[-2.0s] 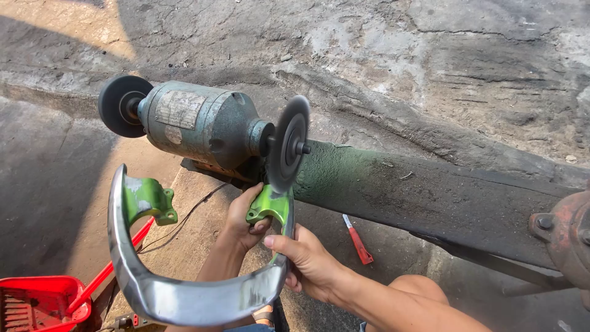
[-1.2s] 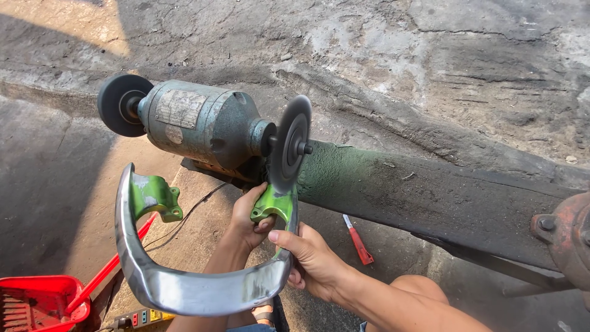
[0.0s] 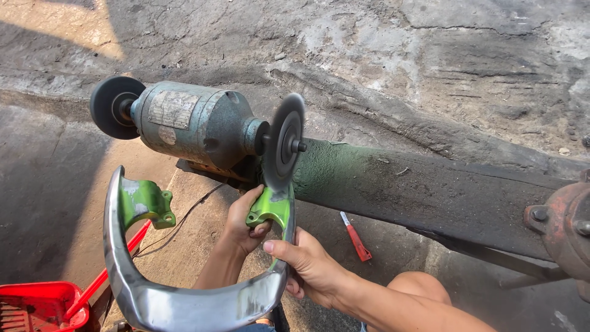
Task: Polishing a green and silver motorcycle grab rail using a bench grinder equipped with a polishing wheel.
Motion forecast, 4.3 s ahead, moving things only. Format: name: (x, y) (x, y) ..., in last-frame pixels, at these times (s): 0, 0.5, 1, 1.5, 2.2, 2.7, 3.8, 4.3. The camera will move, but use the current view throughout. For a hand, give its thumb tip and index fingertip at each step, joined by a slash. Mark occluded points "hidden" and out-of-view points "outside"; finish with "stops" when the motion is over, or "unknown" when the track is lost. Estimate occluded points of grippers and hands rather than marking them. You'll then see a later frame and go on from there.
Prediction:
green and silver motorcycle grab rail: (197, 308) (202, 313) (195, 305) (194, 310) (203, 293) (195, 314) (289, 308) (342, 315)
left hand: (258, 188)/(268, 198) (254, 193)/(264, 202) (247, 183)/(258, 193) (249, 182)/(261, 193) (250, 179)/(261, 189) (251, 182)/(262, 190) (253, 200)/(266, 210) (283, 232)/(280, 222)
right hand: (269, 246)/(267, 244) (279, 239)/(275, 242) (269, 236)/(269, 239) (269, 244)/(269, 240) (273, 236)/(279, 245) (267, 251)/(273, 248) (285, 265)/(280, 252) (306, 255)/(301, 249)

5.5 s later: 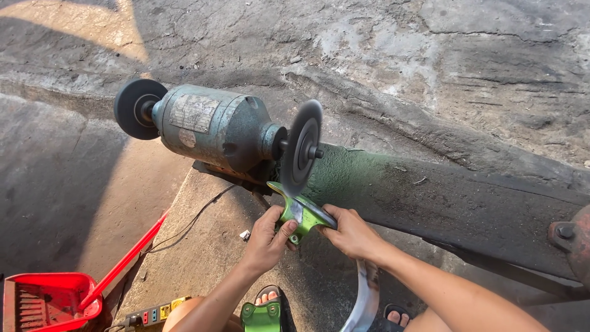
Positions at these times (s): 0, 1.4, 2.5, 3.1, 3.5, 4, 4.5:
green and silver motorcycle grab rail: (365, 302) (362, 301) (358, 300) (356, 295) (352, 294) stops
left hand: (294, 219)/(294, 222) (295, 217)/(293, 220) (291, 215)/(289, 218) (288, 214)/(286, 218) (286, 213)/(284, 216) stops
right hand: (319, 229)/(324, 230) (317, 227)/(324, 230) (314, 223)/(319, 226) (310, 221)/(317, 224) stops

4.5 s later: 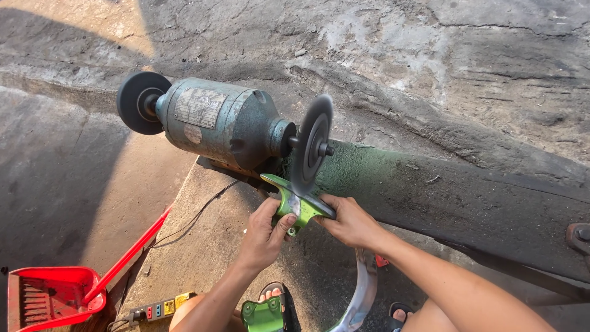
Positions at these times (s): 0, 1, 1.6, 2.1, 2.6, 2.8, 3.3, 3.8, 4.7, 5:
green and silver motorcycle grab rail: (364, 295) (368, 301) (386, 315) (389, 309) (400, 314) (401, 314) (397, 315) (404, 314) (396, 308) (395, 308)
left hand: (296, 212)/(292, 215) (301, 213)/(297, 215) (315, 237)/(320, 231) (306, 228)/(311, 230) (324, 239)/(317, 236) (331, 240)/(318, 233) (334, 234)/(317, 232) (339, 230)/(324, 228) (330, 221)/(318, 225) (330, 219)/(317, 224)
right hand: (318, 219)/(325, 222) (321, 232)/(326, 234) (344, 254)/(357, 244) (336, 253)/(342, 229) (342, 253)/(340, 235) (346, 251)/(344, 242) (346, 246)/(348, 246) (353, 244)/(357, 246) (346, 235)/(357, 239) (342, 236)/(354, 241)

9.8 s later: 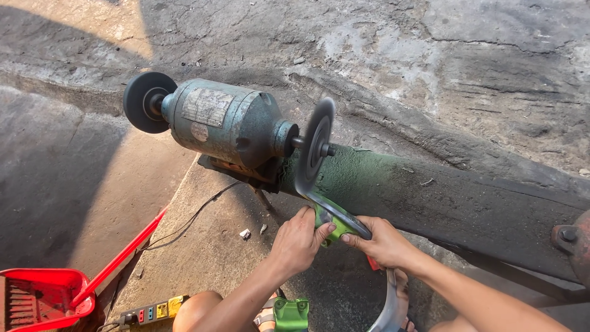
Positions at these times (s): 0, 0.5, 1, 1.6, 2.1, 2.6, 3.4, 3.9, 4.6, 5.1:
green and silver motorcycle grab rail: (394, 308) (393, 307) (394, 308) (396, 312) (394, 320) (393, 317) (393, 313) (390, 311) (381, 309) (382, 311)
left hand: (331, 223)/(316, 225) (331, 222)/(315, 226) (333, 225)/(317, 227) (339, 227)/(322, 227) (339, 238)/(322, 234) (335, 235)/(320, 233) (334, 232)/(319, 230) (330, 229)/(317, 228) (325, 230)/(320, 222) (327, 223)/(321, 219)
right hand: (343, 240)/(346, 240) (341, 239)/(348, 241) (345, 241)/(349, 242) (348, 244)/(352, 244) (351, 252)/(356, 250) (348, 249)/(353, 249) (347, 248)/(351, 246) (343, 245)/(349, 244) (345, 250)/(358, 245) (344, 243)/(357, 246)

